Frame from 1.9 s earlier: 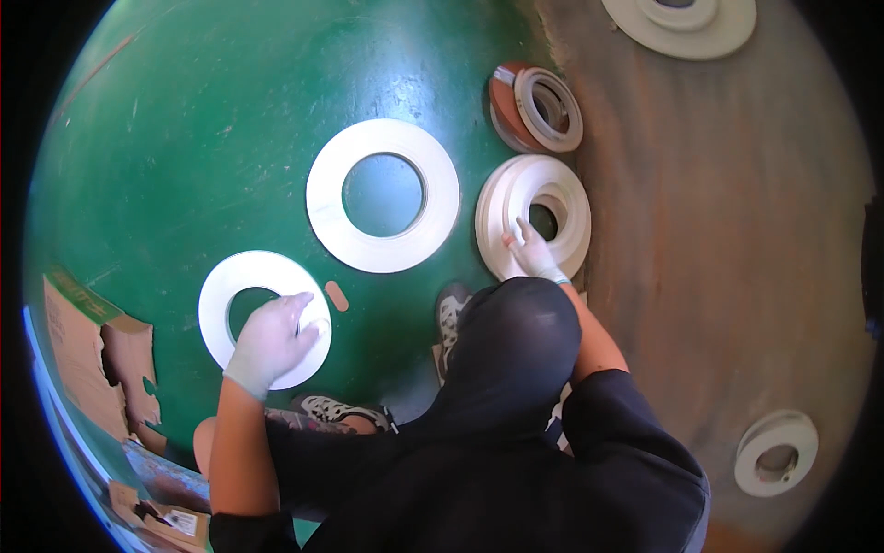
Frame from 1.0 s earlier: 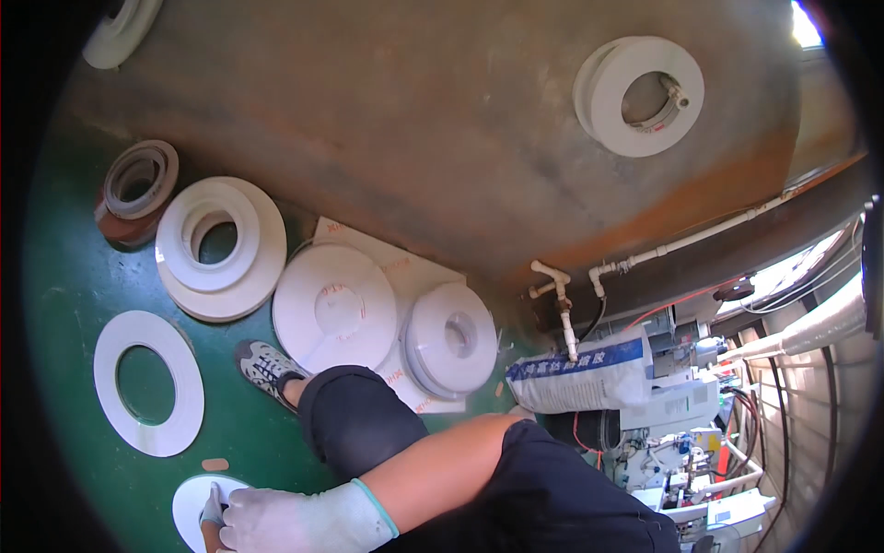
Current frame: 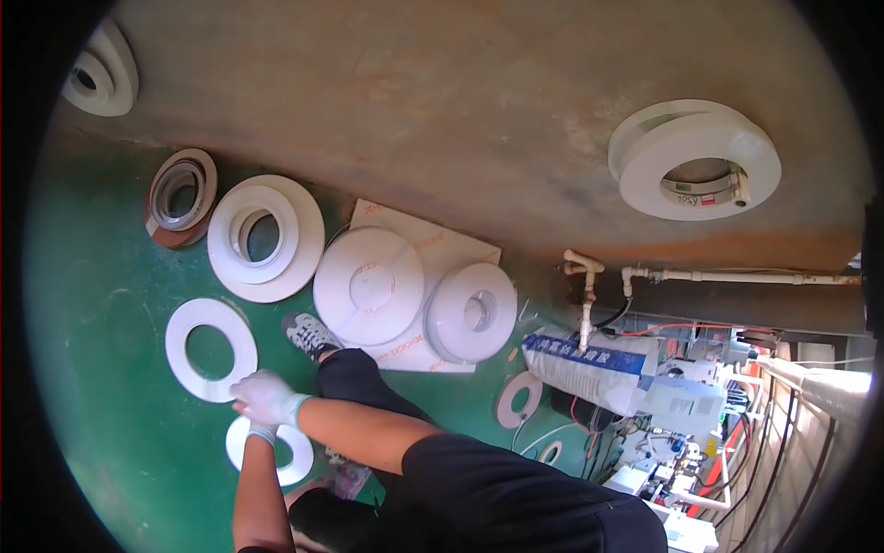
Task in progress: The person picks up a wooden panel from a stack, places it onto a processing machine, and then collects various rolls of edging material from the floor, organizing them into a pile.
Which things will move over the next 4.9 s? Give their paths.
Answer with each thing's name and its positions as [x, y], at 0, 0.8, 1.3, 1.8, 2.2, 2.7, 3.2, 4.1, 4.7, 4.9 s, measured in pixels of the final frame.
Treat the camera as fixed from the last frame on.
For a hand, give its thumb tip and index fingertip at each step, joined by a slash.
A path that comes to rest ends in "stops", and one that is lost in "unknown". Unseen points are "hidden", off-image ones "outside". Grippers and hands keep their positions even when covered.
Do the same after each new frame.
white edging roll with inner label: [699, 169] [699, 169] [699, 169] [699, 169] [699, 169] [699, 169] [709, 184] [695, 172] [666, 193] [687, 178]
left hand: [282, 396]/[281, 392] [295, 294]/[292, 296] [248, 372]/[249, 379] [205, 346]/[212, 354] [171, 286]/[184, 282] [188, 527]/[195, 536] [151, 442]/[162, 439] [175, 488]/[188, 488] [186, 478]/[191, 467] [152, 454]/[162, 446]
right hand: [244, 405]/[243, 396] [448, 332]/[449, 333] [327, 273]/[323, 258] unknown

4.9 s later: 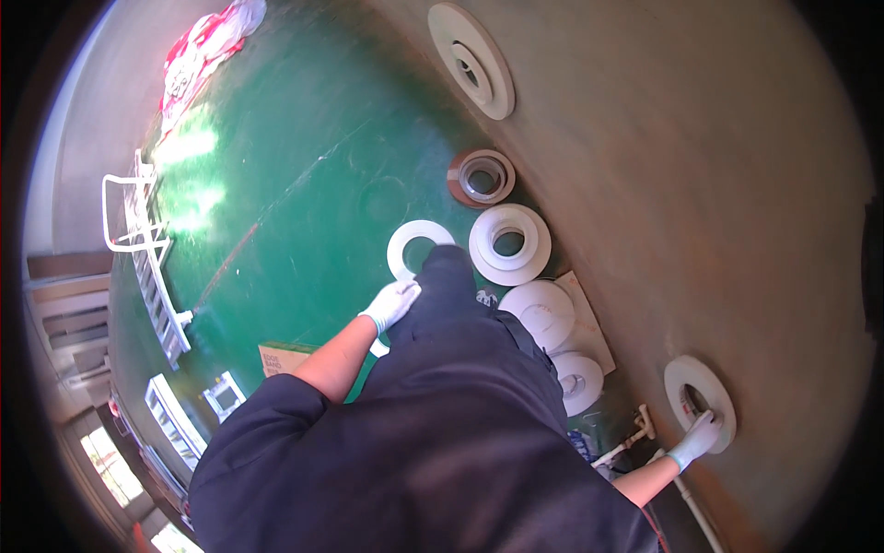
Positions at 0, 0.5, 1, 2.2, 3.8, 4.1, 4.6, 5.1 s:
small cream edging roll: [468, 69] [468, 69] [465, 61] outside [382, 37] [411, 7] [428, 21] [396, 19]
left hand: [418, 290]/[416, 289] [434, 125]/[444, 133] [475, 59]/[482, 69] outside [408, 59]/[417, 78] [473, 61]/[477, 67] [509, 77]/[501, 84] [377, 123]/[381, 127]

